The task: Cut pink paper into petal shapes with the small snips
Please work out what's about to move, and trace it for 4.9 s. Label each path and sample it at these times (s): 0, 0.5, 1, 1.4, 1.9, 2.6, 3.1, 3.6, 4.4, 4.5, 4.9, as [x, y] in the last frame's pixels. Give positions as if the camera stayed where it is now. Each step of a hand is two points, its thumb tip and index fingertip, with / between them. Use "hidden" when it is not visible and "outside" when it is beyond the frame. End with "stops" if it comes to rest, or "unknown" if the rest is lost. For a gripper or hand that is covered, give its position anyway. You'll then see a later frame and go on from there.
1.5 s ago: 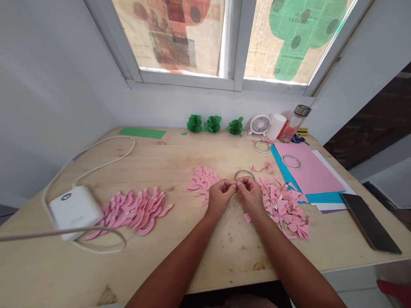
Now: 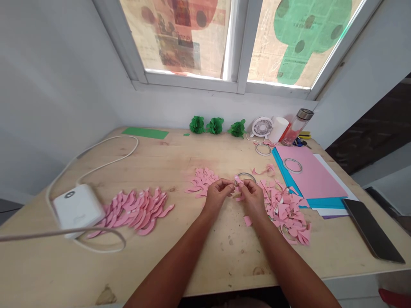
curved pink paper petal: [237, 183] [233, 183] [240, 192] [243, 195] stops
left hand: [235, 187]/[234, 187] [232, 184]/[231, 186] [239, 192]/[236, 193] [241, 195]/[240, 195] stops
right hand: [239, 183]/[238, 185] [260, 176]/[257, 175] [250, 183]/[247, 180] [250, 184]/[247, 181] [249, 185]/[247, 182] [251, 186]/[246, 182] [250, 187]/[245, 182] stops

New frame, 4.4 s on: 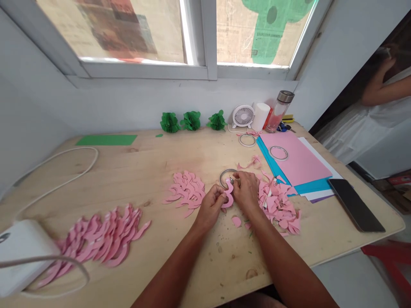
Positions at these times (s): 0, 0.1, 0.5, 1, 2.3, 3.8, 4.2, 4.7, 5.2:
curved pink paper petal: [229, 194] [229, 194] [229, 194] [229, 194] [239, 197] stops
left hand: [228, 195]/[225, 196] [228, 195]/[225, 196] [227, 195]/[225, 197] [227, 195]/[225, 197] [231, 204]/[233, 206] [230, 204]/[233, 205] stops
right hand: [237, 182]/[233, 178] [236, 182]/[232, 178] [234, 182]/[231, 180] [235, 181]/[233, 182] [233, 181]/[234, 186] [233, 177]/[237, 181] [233, 177]/[235, 180] [233, 174]/[233, 178] [238, 177]/[233, 176]

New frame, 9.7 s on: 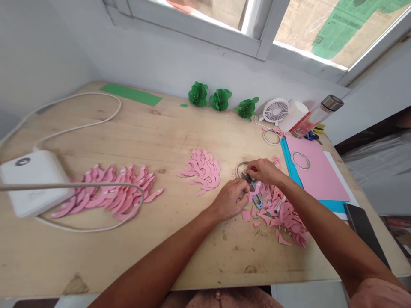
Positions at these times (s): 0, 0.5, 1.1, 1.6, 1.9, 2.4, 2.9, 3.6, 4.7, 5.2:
right hand: [251, 172]/[253, 177] [251, 169]/[253, 175] [251, 172]/[251, 177] [253, 173]/[253, 177] [253, 173]/[254, 177] [255, 170]/[254, 173] [253, 173]/[248, 170] [254, 176]/[251, 180] [252, 175]/[251, 178] [252, 175]/[249, 176]

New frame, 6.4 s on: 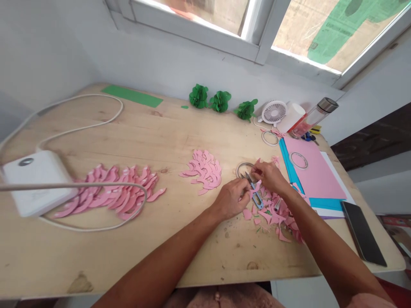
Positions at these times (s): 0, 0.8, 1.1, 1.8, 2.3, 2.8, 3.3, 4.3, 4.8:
curved pink paper petal: [256, 188] [256, 188] [256, 189] [256, 188] [242, 175] [238, 169] [246, 186] stops
left hand: [246, 195]/[249, 195] [246, 194]/[249, 195] [247, 194]/[249, 195] [247, 193]/[248, 195] [240, 176]/[237, 177] [237, 174]/[234, 173] [239, 176]/[237, 175] [241, 180]/[242, 179] [242, 181]/[242, 180]
right hand: [255, 174]/[253, 176] [263, 180]/[254, 180] [260, 180]/[251, 176] [257, 179]/[251, 177] [255, 174]/[251, 172] [253, 176]/[249, 174] [252, 179]/[249, 176] [249, 183]/[243, 179] [248, 184]/[242, 179]

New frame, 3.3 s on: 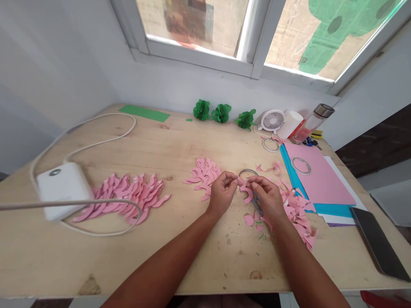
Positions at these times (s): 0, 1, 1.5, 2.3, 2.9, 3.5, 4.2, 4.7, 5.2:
left hand: [239, 181]/[237, 180] [241, 185]/[241, 183] [241, 185]/[241, 184] [238, 184]/[239, 185] [238, 184]/[239, 184] [243, 184]/[241, 185] [244, 188]/[243, 187] stops
right hand: [251, 183]/[248, 181] [248, 187]/[243, 184] [247, 188]/[242, 183] [245, 190]/[239, 183] [245, 189]/[239, 182] [247, 187]/[242, 182] [247, 189]/[244, 187] [247, 188]/[244, 187] [249, 187]/[247, 187]

